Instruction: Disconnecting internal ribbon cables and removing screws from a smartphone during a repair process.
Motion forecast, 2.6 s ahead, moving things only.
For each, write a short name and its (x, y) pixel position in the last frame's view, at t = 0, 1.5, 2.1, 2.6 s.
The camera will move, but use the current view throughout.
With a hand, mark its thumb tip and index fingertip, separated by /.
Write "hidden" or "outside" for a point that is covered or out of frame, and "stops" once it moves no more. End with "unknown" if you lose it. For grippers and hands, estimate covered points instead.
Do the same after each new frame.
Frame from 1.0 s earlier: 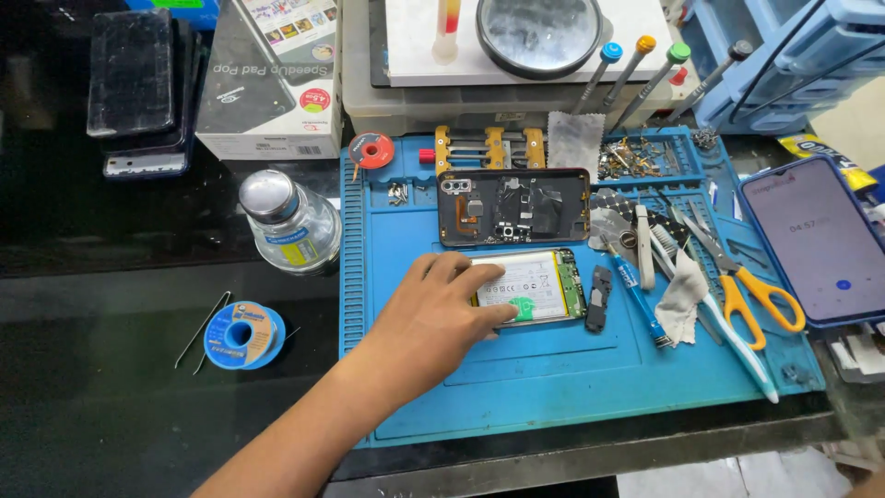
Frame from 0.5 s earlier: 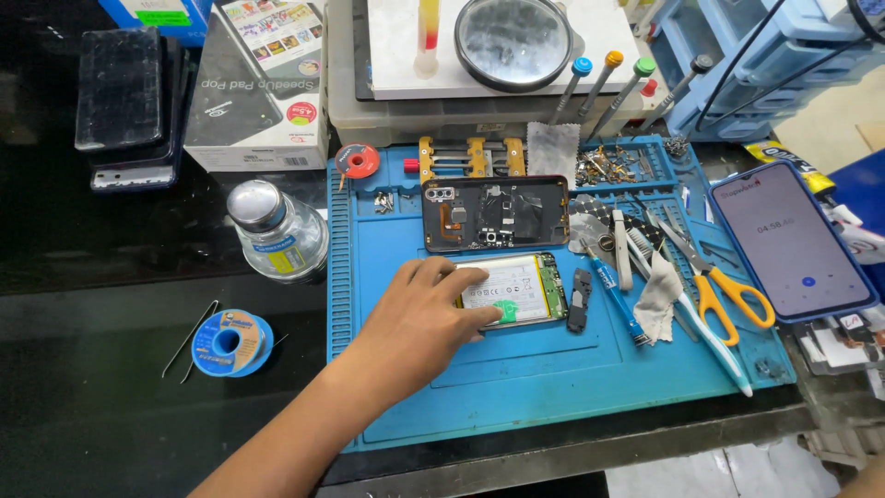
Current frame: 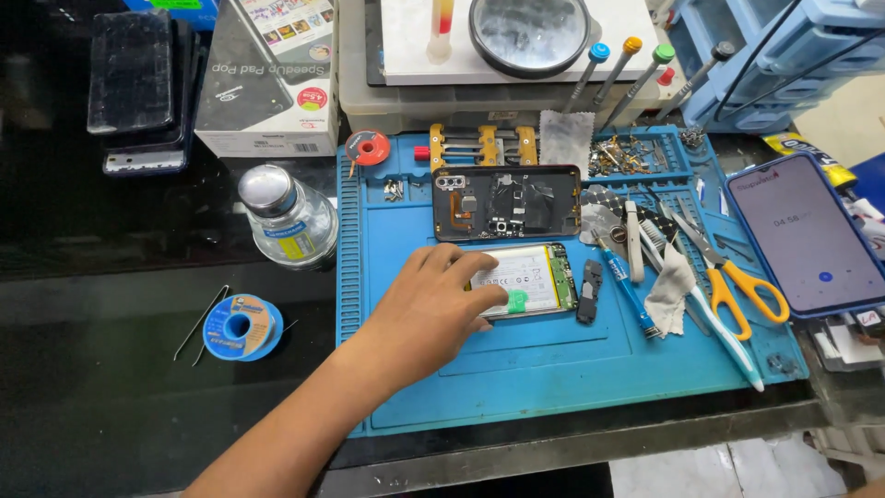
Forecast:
opened smartphone with exposed white battery: (506, 281) (487, 265) (459, 230) (464, 235)
left hand: (478, 320)/(500, 297) (461, 301)/(441, 204) (475, 244)/(456, 200) (472, 257)/(452, 174)
right hand: (786, 298)/(801, 259) (519, 295)/(518, 294) (490, 245)/(484, 246) (489, 258)/(488, 258)

